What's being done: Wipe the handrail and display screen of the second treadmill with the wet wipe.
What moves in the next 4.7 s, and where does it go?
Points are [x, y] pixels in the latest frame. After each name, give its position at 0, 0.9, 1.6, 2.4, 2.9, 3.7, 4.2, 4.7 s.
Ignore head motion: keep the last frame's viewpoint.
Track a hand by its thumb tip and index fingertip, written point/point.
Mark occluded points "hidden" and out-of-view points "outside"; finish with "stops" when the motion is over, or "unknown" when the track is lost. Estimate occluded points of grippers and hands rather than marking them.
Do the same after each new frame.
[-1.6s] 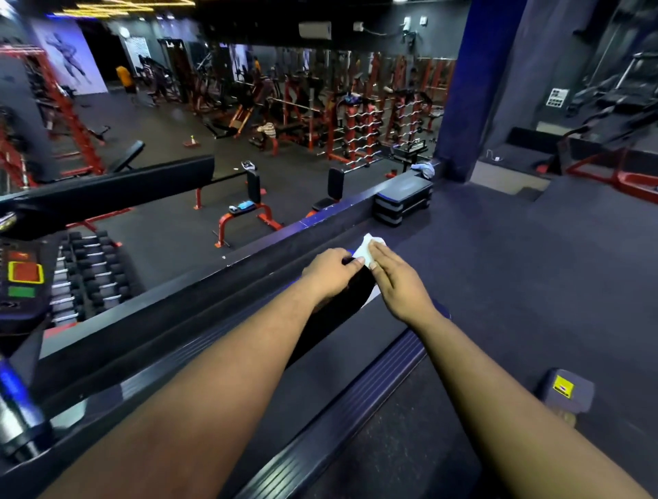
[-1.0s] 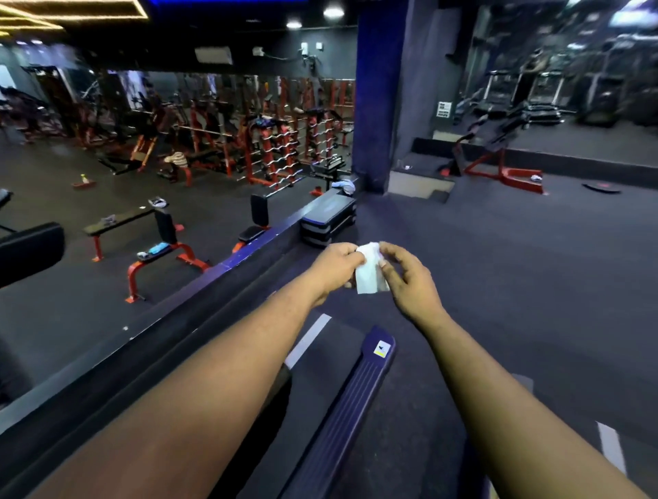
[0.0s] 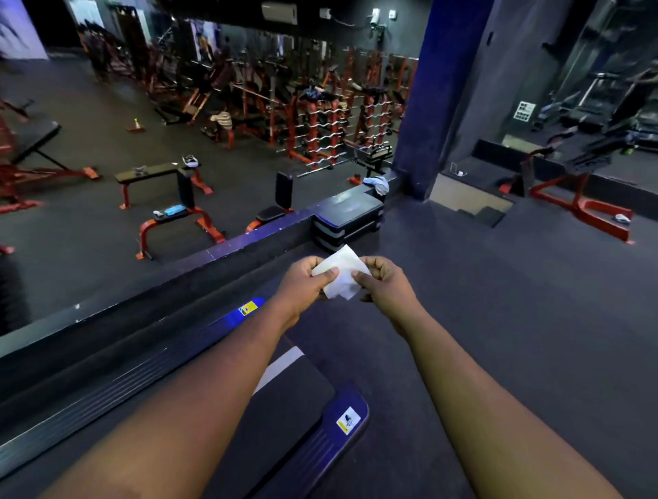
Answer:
white wet wipe: [342, 272] [108, 212] outside outside outside hidden outside hidden
left hand: [335, 270]/[331, 276] [103, 215]/[95, 217] outside unknown
right hand: [357, 272]/[356, 267] [116, 205]/[111, 205] outside outside outside unknown

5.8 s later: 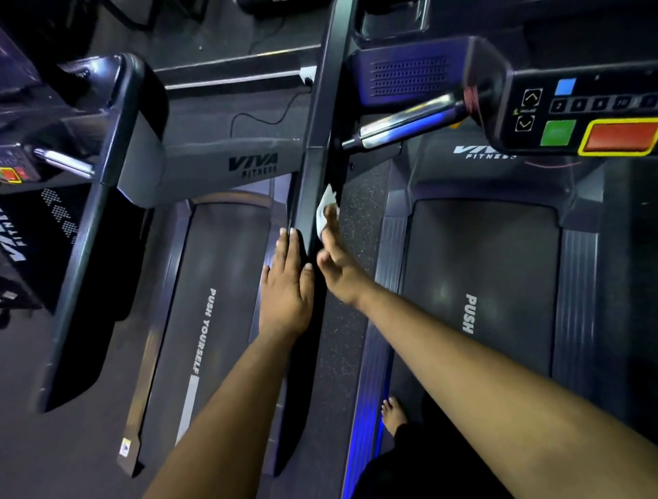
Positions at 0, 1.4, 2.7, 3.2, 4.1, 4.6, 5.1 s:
white wet wipe: [326, 211] [316, 210] [279, 403] [295, 377] [323, 256] [332, 210] [342, 214]
left hand: [306, 263]/[292, 231] [286, 279]/[258, 246] [255, 426]/[258, 379] [269, 403]/[263, 360] [294, 291]/[279, 262] [317, 234]/[296, 207] [332, 222]/[329, 218]
right hand: [310, 247]/[324, 212] [293, 283]/[311, 210] [251, 478]/[289, 387] [289, 380]/[295, 379] [309, 266]/[331, 241] [338, 187]/[335, 201] [347, 202]/[347, 194]

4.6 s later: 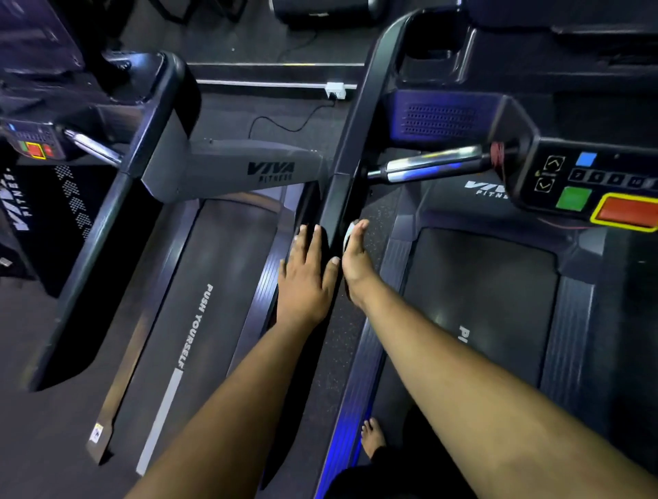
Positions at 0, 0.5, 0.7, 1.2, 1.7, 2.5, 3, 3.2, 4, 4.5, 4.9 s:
white wet wipe: [350, 235] [359, 241] [378, 232] [397, 163] [396, 166] [410, 163] [426, 165] [430, 166] [450, 157] [398, 170] [416, 167]
left hand: [333, 258]/[316, 228] [349, 248]/[347, 243] [361, 212]/[364, 203] [384, 160]/[380, 159] [361, 180]/[356, 141] [366, 179]/[361, 137] stops
right hand: [360, 216]/[352, 225] [366, 230]/[365, 221] [386, 223]/[392, 207] [414, 155]/[414, 133] [378, 187]/[384, 160] [389, 181]/[403, 163] [390, 186]/[424, 161] [394, 195]/[427, 157] [395, 178]/[435, 163] [391, 211]/[388, 160] [399, 197]/[407, 160]

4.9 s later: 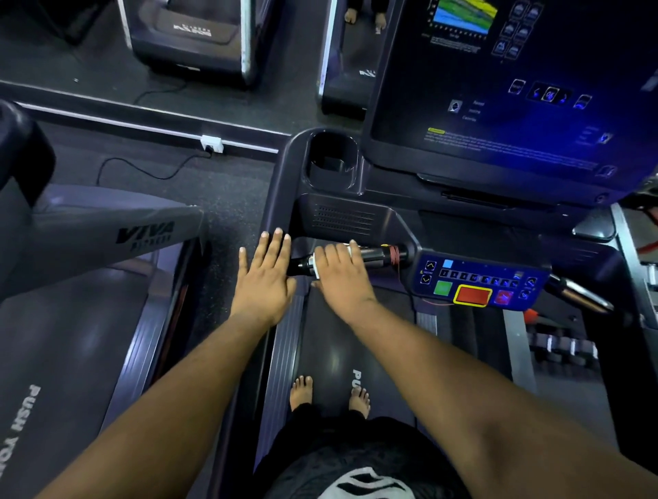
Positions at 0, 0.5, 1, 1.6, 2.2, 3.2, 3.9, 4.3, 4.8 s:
white wet wipe: [331, 259] [378, 261] [426, 239] [484, 239] [491, 252] [451, 230] [477, 260] [444, 286] [457, 285]
left hand: [287, 275]/[282, 235] [331, 275]/[325, 233] [418, 270]/[397, 229] [439, 266]/[417, 221] [437, 267]/[417, 221] [440, 272]/[417, 220] [424, 270]/[421, 224] [415, 264]/[420, 223] [418, 266]/[420, 223]
right hand: [318, 285]/[323, 254] [396, 272]/[375, 245] [414, 254]/[416, 224] [458, 254]/[469, 223] [470, 276]/[473, 238] [421, 247]/[433, 220] [429, 296]/[467, 247] [401, 325]/[436, 279] [404, 316]/[450, 276]

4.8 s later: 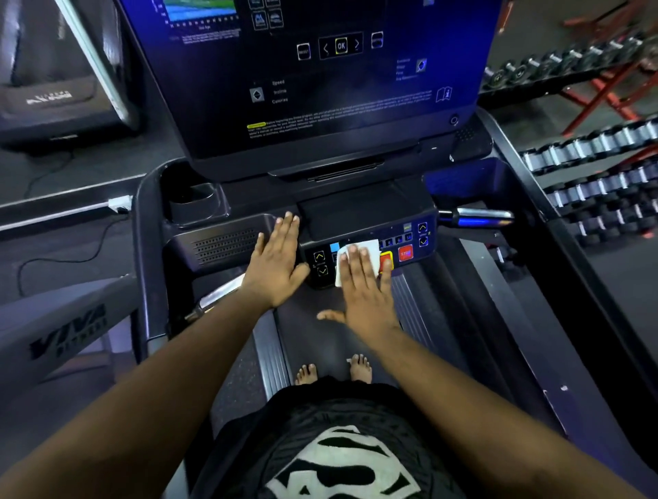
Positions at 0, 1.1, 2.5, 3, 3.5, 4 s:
white wet wipe: [357, 261] [369, 256] [426, 210] [434, 210] [467, 214] [465, 217]
left hand: [303, 263]/[293, 219] [310, 262]/[297, 218] [375, 249]/[356, 215] [397, 237]/[385, 201] [447, 229]/[442, 191] [445, 227]/[442, 189]
right hand: [318, 315]/[348, 255] [342, 311]/[359, 249] [389, 251]/[414, 202] [408, 239]/[432, 194] [454, 230]/[465, 204] [462, 219]/[456, 210]

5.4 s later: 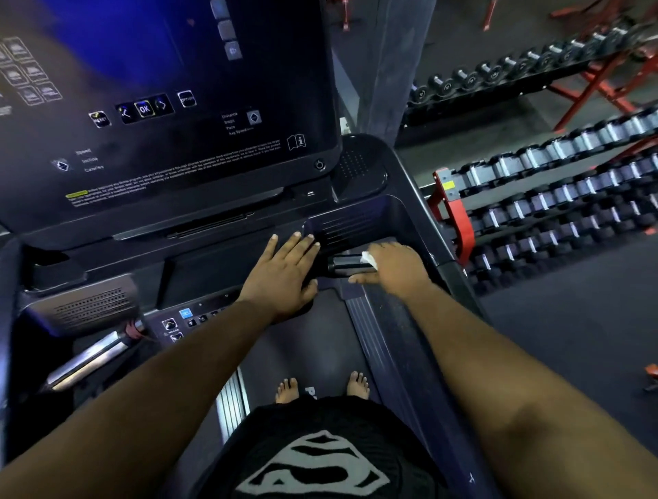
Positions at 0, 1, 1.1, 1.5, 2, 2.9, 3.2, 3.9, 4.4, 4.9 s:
white wet wipe: [372, 259] [375, 262] [351, 263] [377, 265] [358, 302] outside outside [532, 493] [537, 494] [526, 456]
left hand: [315, 280]/[313, 243] [313, 281]/[315, 241] [313, 281]/[315, 241] [311, 282]/[317, 241] [342, 302]/[339, 285] outside outside [471, 458]/[486, 413] [437, 414]/[477, 374] [441, 385]/[465, 348]
right hand: [346, 278]/[370, 260] [361, 283]/[380, 257] [345, 285]/[353, 261] [378, 282]/[378, 249] [364, 320]/[356, 285] outside outside outside/[513, 485] outside/[519, 479] [513, 493]/[518, 438]

